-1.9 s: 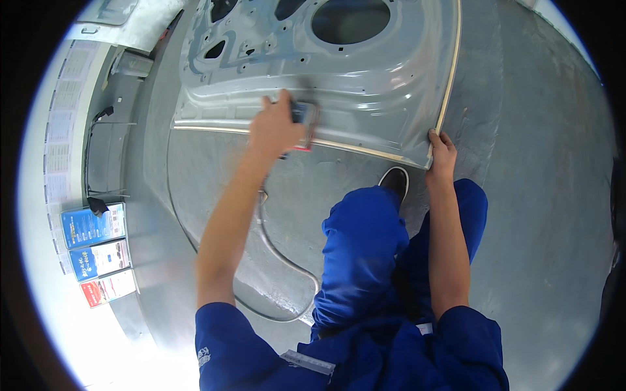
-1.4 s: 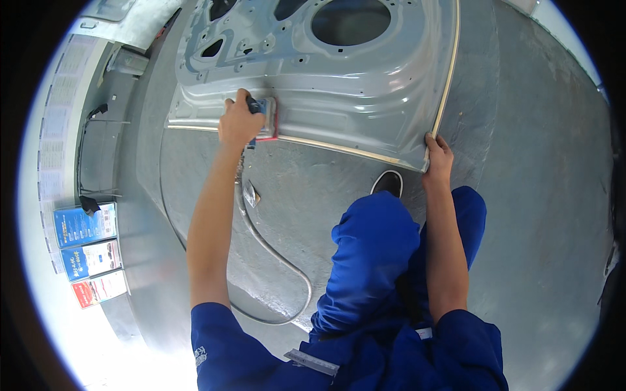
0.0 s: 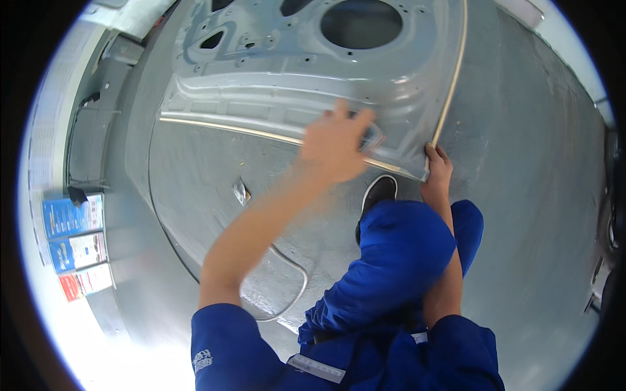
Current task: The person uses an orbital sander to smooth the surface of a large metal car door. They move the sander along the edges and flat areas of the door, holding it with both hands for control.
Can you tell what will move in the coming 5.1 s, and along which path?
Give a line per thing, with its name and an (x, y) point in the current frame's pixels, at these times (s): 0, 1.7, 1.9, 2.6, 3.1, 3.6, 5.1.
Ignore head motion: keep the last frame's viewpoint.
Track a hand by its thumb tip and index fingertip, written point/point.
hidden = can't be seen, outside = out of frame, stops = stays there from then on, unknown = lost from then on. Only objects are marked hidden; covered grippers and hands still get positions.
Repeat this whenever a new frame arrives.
blue pneumatic orbital sander: (366, 134) (400, 156) (395, 138) (369, 167) (411, 147) (440, 116) (429, 117)
left hand: (368, 146)/(365, 119) (381, 152)/(401, 135) (382, 152)/(401, 133) (347, 171)/(374, 153) (397, 169)/(410, 134) (450, 164)/(450, 122) (391, 168)/(382, 168)
right hand: (426, 143)/(422, 140) (418, 141)/(413, 139) (417, 141)/(413, 139) (416, 141)/(411, 139) (423, 182)/(425, 174) (387, 171)/(431, 139) (443, 127)/(455, 127)

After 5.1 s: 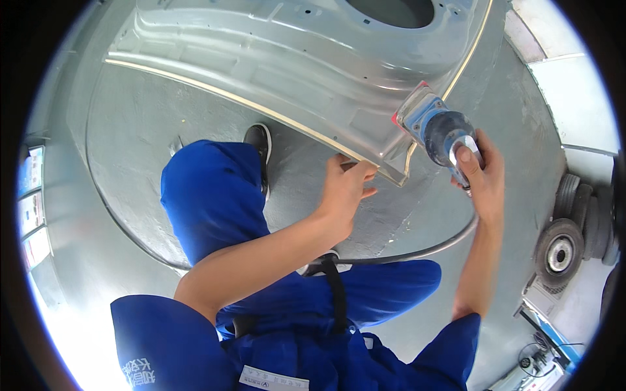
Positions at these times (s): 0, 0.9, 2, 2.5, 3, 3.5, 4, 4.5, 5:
blue pneumatic orbital sander: (437, 129) (405, 130) (382, 110) (356, 120) (371, 105) (411, 116) (439, 124) (418, 121) (404, 141)
left hand: (374, 166)/(357, 160) (379, 171)/(371, 156) (382, 172)/(373, 158) (342, 163)/(363, 155) (340, 165)/(364, 156) (344, 163)/(359, 153) (344, 174)/(352, 171) (337, 61)/(341, 54) (414, 50)/(382, 40)
right hand: (457, 151)/(455, 145) (404, 139)/(423, 140) (375, 141)/(405, 115) (371, 119)/(391, 127) (382, 103)/(402, 117) (422, 116)/(427, 133) (456, 136)/(456, 137) (388, 145)/(429, 104) (422, 145)/(405, 165)

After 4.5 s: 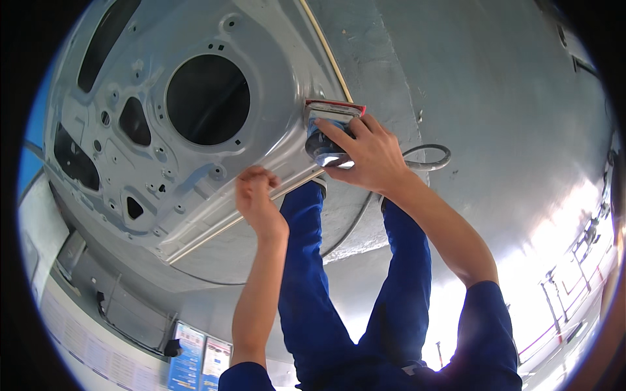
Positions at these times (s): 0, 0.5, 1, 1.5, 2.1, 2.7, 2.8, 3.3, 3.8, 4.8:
blue pneumatic orbital sander: (331, 134) (340, 136) (351, 122) (346, 121) (347, 129) (369, 168) (363, 163) (362, 133) (361, 139) (372, 138)
left hand: (266, 176)/(260, 167) (267, 84)/(248, 95) (252, 92)/(233, 101) (255, 89)/(241, 100) (253, 89)/(238, 102) (258, 90)/(242, 103) (260, 89)/(245, 104) (288, 90)/(268, 103) (291, 88)/(276, 106) (295, 87)/(278, 101)
right hand: (335, 165)/(322, 122) (350, 140)/(359, 131) (346, 126)/(365, 107) (347, 122)/(360, 112) (346, 121)/(358, 114) (360, 193)/(374, 157) (359, 189)/(367, 150) (356, 150)/(376, 114) (356, 147)/(377, 117) (364, 155)/(393, 123)

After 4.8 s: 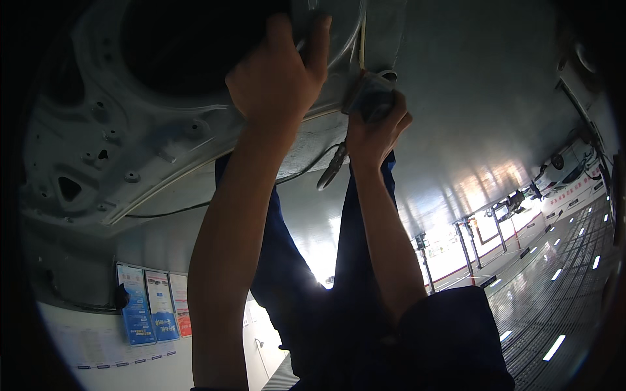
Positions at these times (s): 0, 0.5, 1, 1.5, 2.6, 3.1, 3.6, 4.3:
blue pneumatic orbital sander: (373, 99) (399, 101) (370, 104) (380, 90) (362, 46) (359, 55) (353, 40) (355, 49)
left hand: (324, 30)/(286, 36) (323, 25)/(278, 30) (314, 23)/(272, 25) (308, 20)/(264, 24) (282, 26)/(249, 34) (278, 28)/(249, 33) (274, 28)/(246, 31) (259, 28)/(229, 32)
right hand: (358, 113)/(400, 92) (374, 112)/(418, 96) (358, 121)/(391, 95) (362, 106)/(391, 75) (370, 51)/(367, 28) (370, 55)/(364, 46) (363, 45)/(366, 34) (361, 57)/(361, 35)

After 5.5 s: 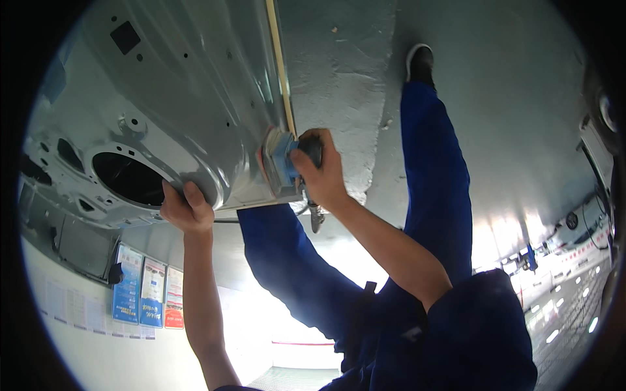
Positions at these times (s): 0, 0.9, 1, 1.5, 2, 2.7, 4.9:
blue pneumatic orbital sander: (290, 159) (283, 125) (277, 117) (230, 30) (246, 53) (266, 81) outside
left hand: (189, 179)/(180, 164) (181, 188)/(176, 170) (182, 190)/(178, 170) (184, 195)/(176, 172) (42, 120)/(41, 113) unknown
right hand: (294, 153)/(305, 139) (287, 120)/(298, 111) (286, 116)/(297, 107) (252, 17)/(269, 20) (254, 42)/(275, 36) (266, 84)/(284, 70) unknown

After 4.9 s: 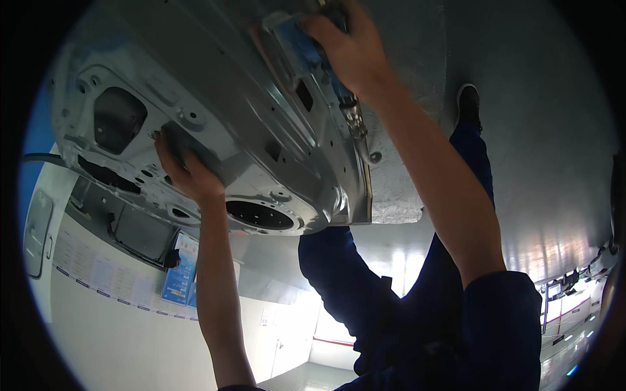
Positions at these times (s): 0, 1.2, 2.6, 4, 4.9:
blue pneumatic orbital sander: (296, 44) (340, 121) (364, 111) (307, 29) (325, 71)
left hand: (183, 149)/(161, 131) (185, 148)/(164, 128) (190, 149)/(168, 128) (151, 166)/(151, 177) (149, 178)/(148, 180)
right hand: (301, 11)/(318, 6) (344, 111)/(353, 97) (348, 127)/(379, 93) (285, 33)/outside (306, 71)/(328, 41)

